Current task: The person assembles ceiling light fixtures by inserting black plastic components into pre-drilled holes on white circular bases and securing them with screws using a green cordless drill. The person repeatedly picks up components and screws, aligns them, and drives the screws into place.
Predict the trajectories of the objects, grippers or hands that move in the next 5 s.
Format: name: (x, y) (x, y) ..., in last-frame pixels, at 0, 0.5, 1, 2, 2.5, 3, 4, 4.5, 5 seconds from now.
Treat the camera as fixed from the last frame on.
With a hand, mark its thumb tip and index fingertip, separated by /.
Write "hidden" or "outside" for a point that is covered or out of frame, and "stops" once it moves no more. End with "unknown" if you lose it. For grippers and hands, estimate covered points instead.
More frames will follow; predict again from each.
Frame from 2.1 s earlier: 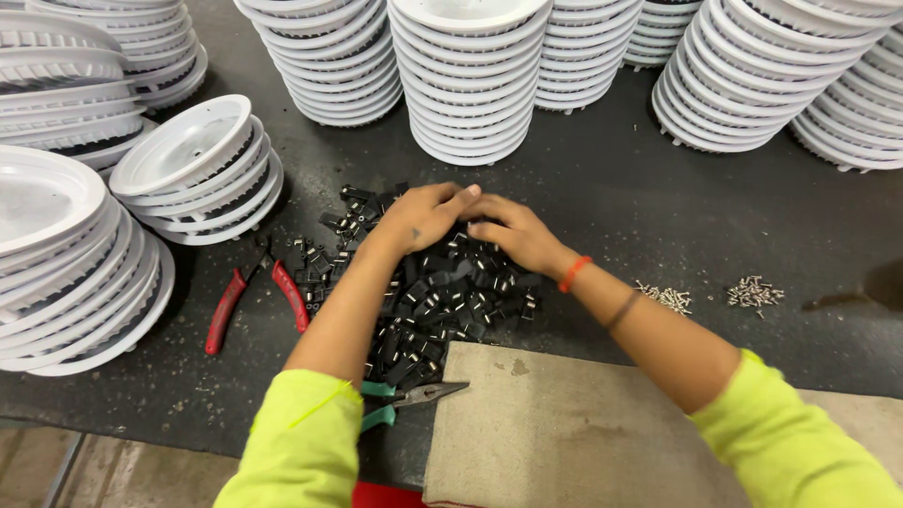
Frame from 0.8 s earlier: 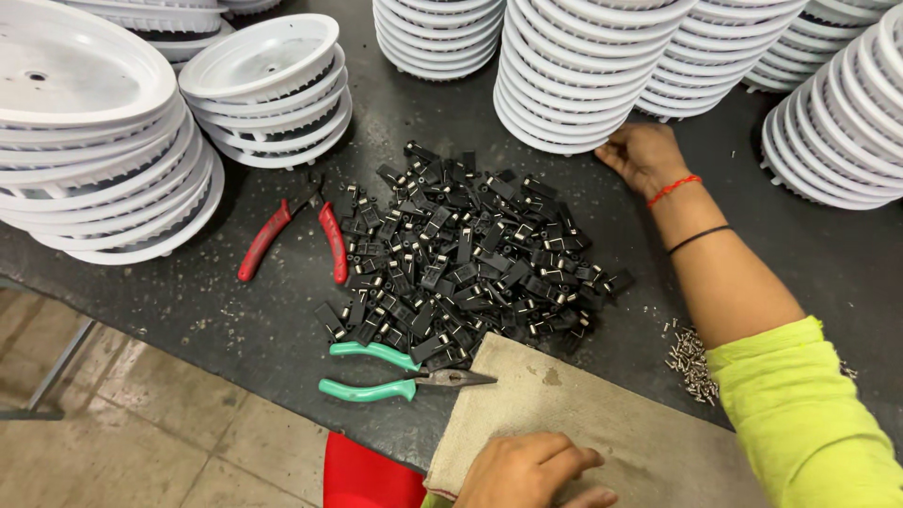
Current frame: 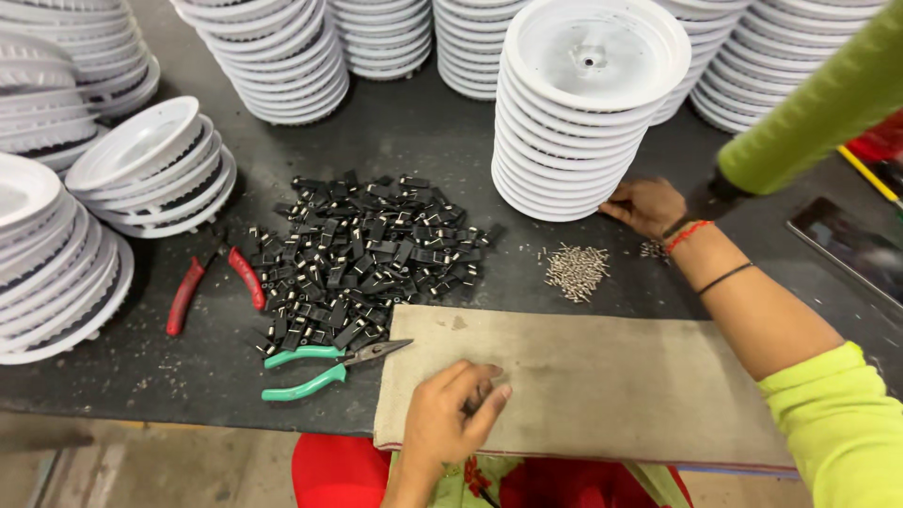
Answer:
stack of white round bases: (576, 113) (573, 180) stops
white round light base: (595, 54) (611, 63) (686, 22) (532, 381) (533, 362) stops
green electric screwdriver: (815, 106) (815, 106) (815, 106) (815, 106) (759, 285) (727, 354) (719, 373) (746, 343) (814, 275)
left hand: (504, 391)/(498, 377) (489, 392)/(482, 376) (469, 393)/(465, 374) (483, 358)/(479, 326) (490, 323)/(507, 306) (493, 334)/(506, 309) (491, 327)/(501, 310) (462, 303)/(455, 285) (425, 330)/(422, 328)
right hand: (603, 182)/(591, 179) (653, 126)/(685, 80) (677, 40)/(673, 33) (732, 397)/(724, 366) (776, 269)/(781, 222) (706, 356)/(741, 319) (669, 378)/(711, 344) (700, 356)/(713, 315) (593, 418)/(601, 380)

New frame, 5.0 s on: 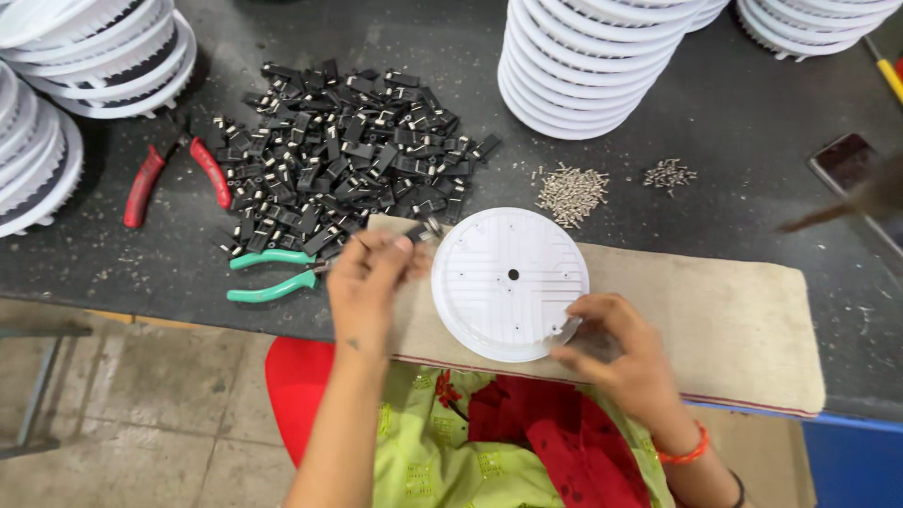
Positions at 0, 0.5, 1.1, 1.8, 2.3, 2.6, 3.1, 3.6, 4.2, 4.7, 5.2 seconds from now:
white round light base: (511, 284) (499, 264) stops
black plastic spring clip: (422, 231) (526, 327) (551, 334) (552, 340) (553, 340) (554, 386) (549, 315) (542, 326) (534, 338) (526, 333) (535, 332)
small silver screw: hidden hidden hidden hidden hidden hidden hidden hidden hidden (572, 215) (561, 309)
left hand: (402, 243)/(399, 241) (507, 340)/(511, 341) (539, 343)/(538, 326) (531, 351)/(531, 345) (523, 336)/(539, 347) (540, 386)/(544, 386) (546, 310)/(513, 290) (542, 294)/(537, 283) (531, 332)/(516, 330) (524, 332)/(512, 328) (532, 331)/(521, 325)
right hand: (565, 343)/(578, 308) (553, 339)/(544, 325) (574, 342)/(573, 326) (573, 345)/(568, 335) (566, 356)/(558, 358) (568, 390)/(568, 401) (542, 336)/(563, 331) (547, 341)/(573, 337) (593, 212)/(590, 202) (576, 222)/(576, 213) (572, 320)/(566, 305)

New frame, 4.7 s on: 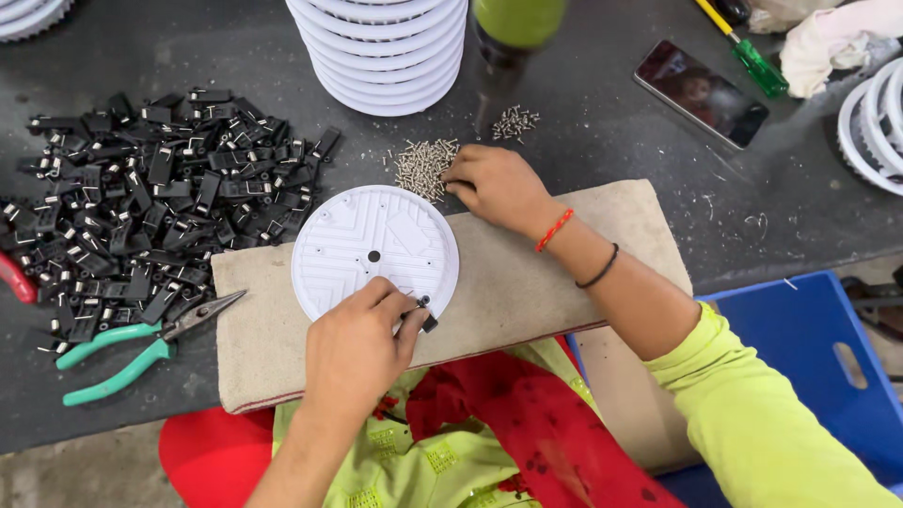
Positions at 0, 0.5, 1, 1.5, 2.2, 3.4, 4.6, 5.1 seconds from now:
green electric screwdriver: (514, 28) (514, 28) (514, 28) (563, 99) (652, 225) (595, 262) outside outside
black plastic spring clip: (425, 315) (433, 310) (438, 304) (443, 302) (445, 294) hidden (439, 310) (447, 336)
small silver screw: (443, 183) (447, 281) (430, 293) (430, 293) (430, 293) hidden hidden hidden
left hand: (422, 314)/(411, 314) (429, 311)/(418, 308) (438, 307)/(419, 308) (438, 306)/(423, 310) (441, 306)/(428, 308) (438, 311)/(435, 315) (446, 320)/(430, 316) (454, 344)/(436, 342)
right hand: (451, 189)/(449, 180) (464, 286)/(455, 274) (461, 297)/(450, 285) unknown

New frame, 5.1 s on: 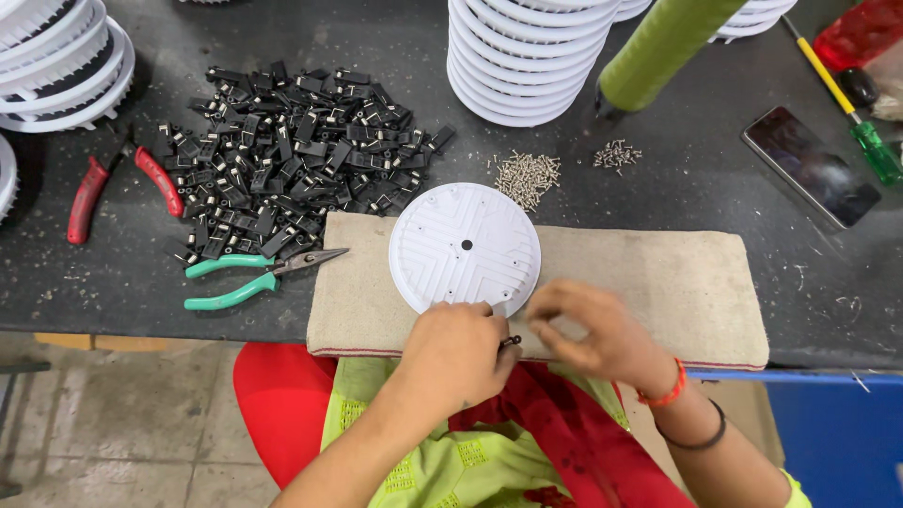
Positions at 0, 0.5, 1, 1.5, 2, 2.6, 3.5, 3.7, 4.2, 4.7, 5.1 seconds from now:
black plastic spring clip: (509, 341) (502, 328) (508, 383) (508, 314) (510, 314) (511, 305) stops
small silver screw: hidden hidden hidden hidden hidden hidden hidden (513, 291) (528, 259) (469, 277) (478, 280)
left hand: (516, 350)/(496, 344) (495, 327)/(492, 334) (502, 396)/(503, 392) (505, 307)/(486, 297) (490, 303)/(482, 291) (501, 308)/(489, 309) (506, 306)/(491, 306) (508, 304)/(495, 303) (508, 307)/(498, 306) stops
right hand: (543, 318)/(538, 302) (525, 339)/(519, 338) (524, 379)/(523, 383) (498, 338)/(522, 334) (496, 332)/(521, 330) (641, 174)/(632, 163) (585, 251)/(575, 244) (528, 295)/(523, 283) (549, 270)/(531, 258) (504, 283)/(478, 275) (501, 289)/(485, 277)

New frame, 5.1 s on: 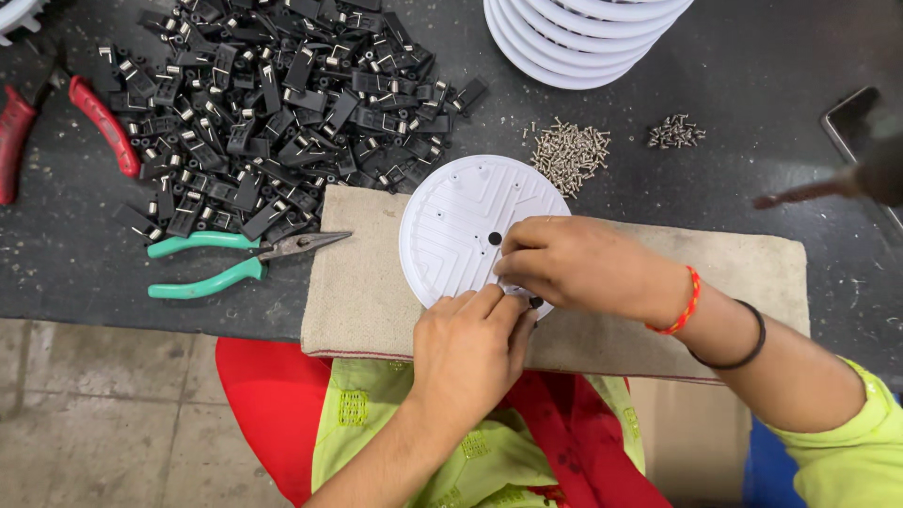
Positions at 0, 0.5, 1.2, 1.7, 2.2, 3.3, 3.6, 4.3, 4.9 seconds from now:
green electric screwdriver: (875, 176) (875, 176) (875, 176) (875, 176) (806, 208) (750, 303) (763, 299) (771, 322) (762, 319)
small silver screw: (498, 277) (503, 271) (537, 297) (546, 303) stops
left hand: (528, 315)/(516, 312) (529, 312)/(510, 317) (533, 309)/(513, 308) (531, 307)/(514, 308) (534, 307)/(517, 307) (535, 308)/(531, 314) (536, 311)/(533, 317) (534, 314)/(532, 319) (537, 319)/(521, 293)
right hand: (522, 287)/(505, 271) (523, 273)/(510, 264) (562, 298)/(554, 285) unknown

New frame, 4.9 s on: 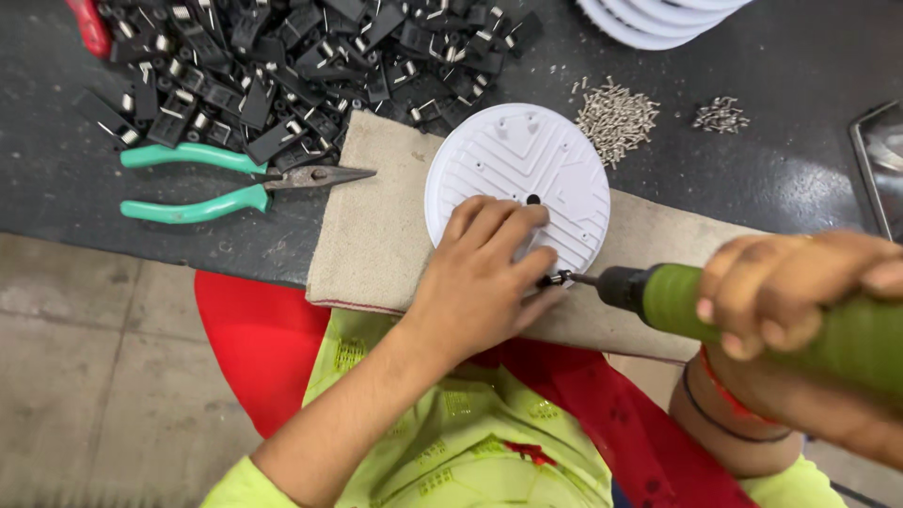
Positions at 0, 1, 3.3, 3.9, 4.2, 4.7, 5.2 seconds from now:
green electric screwdriver: (769, 317) outside hidden (783, 307) (780, 314) (775, 352) (778, 360)
black plastic spring clip: (555, 279) (547, 277) (561, 277) (568, 278) (571, 280) (577, 286) (579, 288)
left hand: (551, 291)/(541, 263) (546, 288)/(534, 257) (574, 287)/(527, 201) (581, 293)/(532, 204) (582, 295)/(535, 204) (573, 309)/(545, 209) (579, 310)/(546, 210)
right hand: (881, 397)/(853, 288) (698, 123)/(695, 110) unknown

